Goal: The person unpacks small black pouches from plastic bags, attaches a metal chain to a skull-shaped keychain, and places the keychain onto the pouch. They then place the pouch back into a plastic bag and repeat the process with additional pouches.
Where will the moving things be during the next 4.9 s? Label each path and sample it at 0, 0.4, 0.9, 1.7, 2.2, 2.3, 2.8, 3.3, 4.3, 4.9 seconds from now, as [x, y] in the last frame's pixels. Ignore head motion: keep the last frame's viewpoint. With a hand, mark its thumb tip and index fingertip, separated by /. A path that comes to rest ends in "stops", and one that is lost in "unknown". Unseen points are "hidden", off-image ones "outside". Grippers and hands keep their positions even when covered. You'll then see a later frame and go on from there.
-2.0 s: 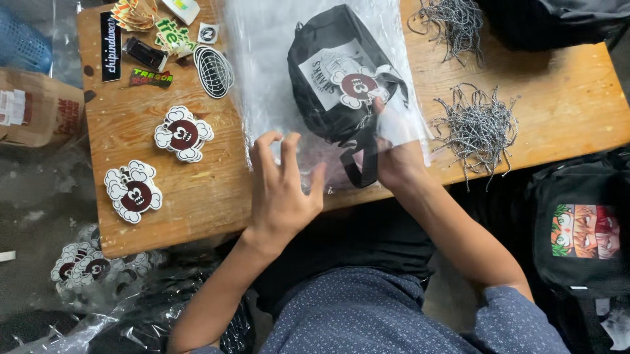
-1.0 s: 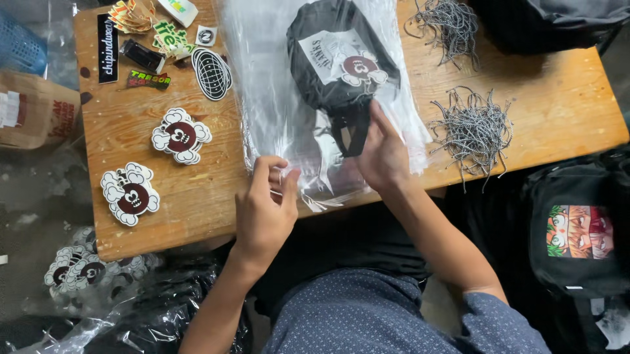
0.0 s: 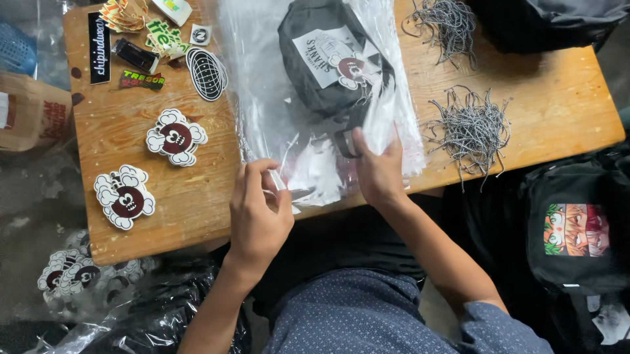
clear plastic bag: [317, 98] [315, 89] [320, 88] [315, 84] [313, 89] [309, 88] [292, 77] [292, 77] [319, 94] [328, 88]
small black label sticker: [136, 55] [136, 55] [136, 55] [136, 55] [136, 55] [136, 55] [124, 56] [126, 55] [391, 142] [367, 165]
left hand: [283, 177]/[275, 165] [288, 197]/[259, 145] [300, 70]/[285, 56] [311, 99]/[299, 63] [311, 98]/[298, 64] [288, 87]/[281, 58] [109, 91]/[112, 88] [105, 89]/[110, 87] [352, 172]/[340, 142] [347, 143]/[344, 146]
right hand: [354, 131]/[373, 113] [358, 202]/[379, 155] [372, 75]/[394, 71] [324, 100]/[322, 55] [327, 79]/[317, 66] [317, 66]/[314, 62] [149, 66]/[129, 55] [141, 69]/[149, 70] [406, 183]/[407, 150] [378, 177]/[370, 169]

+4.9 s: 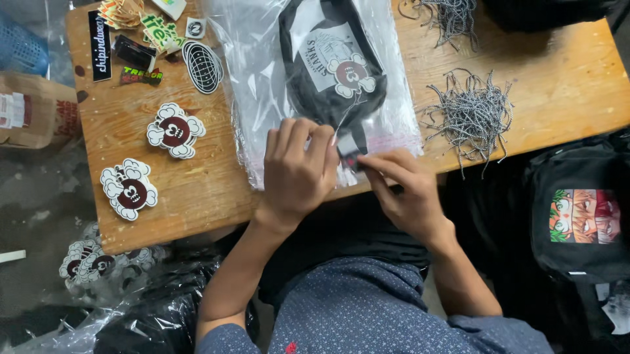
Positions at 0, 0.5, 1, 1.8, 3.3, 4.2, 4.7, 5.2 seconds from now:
black pouch with Shanks print and skull tag: [332, 59] [332, 59] [332, 59] [332, 59] [332, 59] [332, 59] [324, 61] [319, 62]
clear plastic bag: [315, 79] [305, 74] [303, 71] [312, 81] [309, 77] [310, 74] [304, 61] [304, 57]
small black label sticker: [349, 155] [324, 71] [318, 67] [313, 58] [313, 58] [313, 58] [303, 55] [303, 64]
left hand: [331, 134]/[327, 137] [319, 113]/[317, 120] [334, 123]/[326, 124] [275, 174]/[269, 146] [262, 174]/[284, 148] [254, 178]/[272, 158] [229, 119]/[252, 128] [238, 117]/[240, 130]
right hand: [365, 167]/[356, 159] [331, 93]/[325, 75] [319, 121]/[311, 91] [326, 182]/[327, 149] [403, 128]/[401, 121] [384, 151]/[371, 136] [386, 66]/[372, 81] [367, 78]/[379, 78]

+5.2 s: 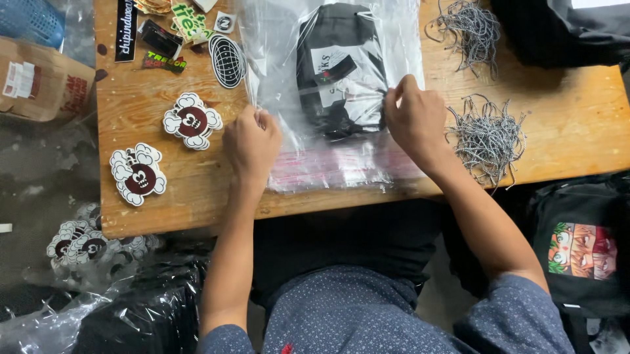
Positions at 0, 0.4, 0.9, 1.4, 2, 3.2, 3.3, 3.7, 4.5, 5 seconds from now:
black pouch with Shanks print and skull tag: [342, 71] [337, 73] [331, 62] [327, 99] outside outside outside outside outside outside
clear plastic bag: [330, 64] [326, 66] [327, 60] [324, 82] outside outside outside outside outside outside
stack of bagged black pouches: [143, 315] [143, 315] [143, 315] [143, 315] [143, 315] [143, 315] [143, 315] [143, 315] outside outside
left hand: [261, 114]/[260, 127] [257, 115]/[259, 126] [255, 95]/[248, 95] [254, 83]/[240, 64] outside outside outside outside outside outside
right hand: [390, 91]/[402, 93] [356, 125]/[358, 118] [351, 118]/[339, 102] [424, 94]/[413, 94] outside/[48, 338] outside/[27, 346] outside/[36, 338] [69, 353]/[29, 336] [97, 289]/[132, 291] outside/[126, 335]

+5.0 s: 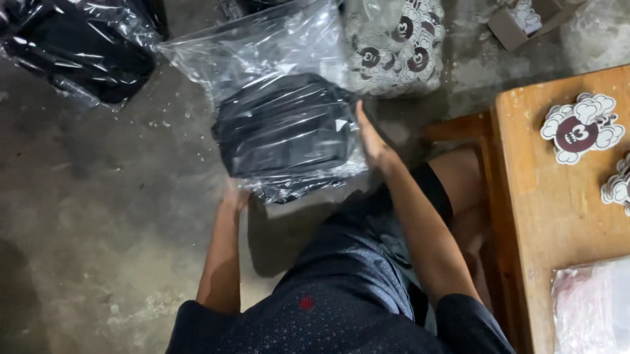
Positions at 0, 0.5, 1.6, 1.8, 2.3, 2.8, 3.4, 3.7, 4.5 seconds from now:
black pouch with Shanks print and skull tag: [285, 128] [207, 152] [319, 178] hidden hidden hidden hidden hidden hidden
clear plastic bag: [276, 98] [192, 128] [308, 149] hidden hidden hidden hidden hidden hidden
stack of bagged black pouches: [292, 172] [229, 191] [331, 208] hidden hidden hidden hidden hidden hidden
left hand: [235, 149]/[250, 146] [149, 177]/[171, 167] [282, 144]/[277, 110] outside outside outside outside outside outside
right hand: [353, 94]/[341, 107] [279, 114]/[290, 117] [514, 226]/[501, 198] outside outside outside outside outside outside

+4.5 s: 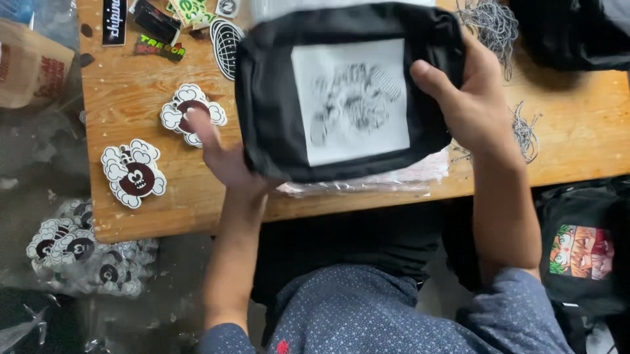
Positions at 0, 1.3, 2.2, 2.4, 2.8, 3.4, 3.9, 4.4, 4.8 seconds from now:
black-and-white tag string: hidden [490, 23] [411, 74] [401, 138] [293, 157] [192, 74] [302, 22] [375, 28] [357, 55]
skull-and-crossbones tag: [191, 114] [191, 114] [191, 114] [191, 114] [191, 114] [198, 109] [272, 62] [338, 56] [334, 68]
left hand: [207, 113]/[298, 81] [420, 91]/[420, 64] [417, 54]/[419, 49] [349, 70]/[362, 79] [289, 170]/[286, 162] [161, 191]/[167, 186] [268, 70]/[249, 69] [344, 51]/[327, 82] [337, 55]/[327, 87]
right hand: [399, 77]/[406, 50] [480, 36]/[482, 36] [406, 91]/[404, 94] [403, 140]/[400, 152] [306, 162]/[307, 167] [198, 121]/[212, 87] [290, 50]/[329, 45] [389, 22]/[376, 34] [365, 51]/[361, 47]

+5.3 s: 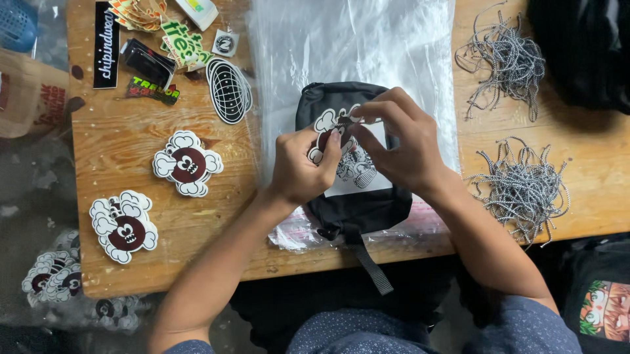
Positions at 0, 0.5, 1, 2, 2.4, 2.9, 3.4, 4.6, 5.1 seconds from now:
black pouch with Gear 5 cartoon print: [354, 159] [354, 159] [354, 159] [354, 159] [354, 159] [357, 157] [351, 124] [345, 72] [346, 72]
black-and-white tag string: [352, 120] [362, 124] [363, 117] [348, 119] [361, 127] [424, 117] [487, 97] [364, 152] [356, 148]
skull-and-crossbones tag: [334, 136] [339, 138] [341, 139] [336, 140] [349, 137] [370, 144] [436, 128] [399, 176] [386, 175]
left hand: [332, 126]/[324, 156] [340, 133]/[333, 159] [342, 133]/[338, 156] [343, 136]/[348, 135] [333, 142]/[358, 124] [336, 144]/[332, 100] [314, 69]/[301, 77] [349, 154]/[361, 151] [346, 156]/[350, 146]
right hand: [357, 117]/[353, 110] [374, 116]/[364, 117] [379, 107]/[373, 107] [360, 122]/[356, 107] [371, 130]/[363, 124] [445, 89]/[445, 88] [529, 61]/[525, 66] [380, 166]/[390, 168] [367, 157]/[366, 159]

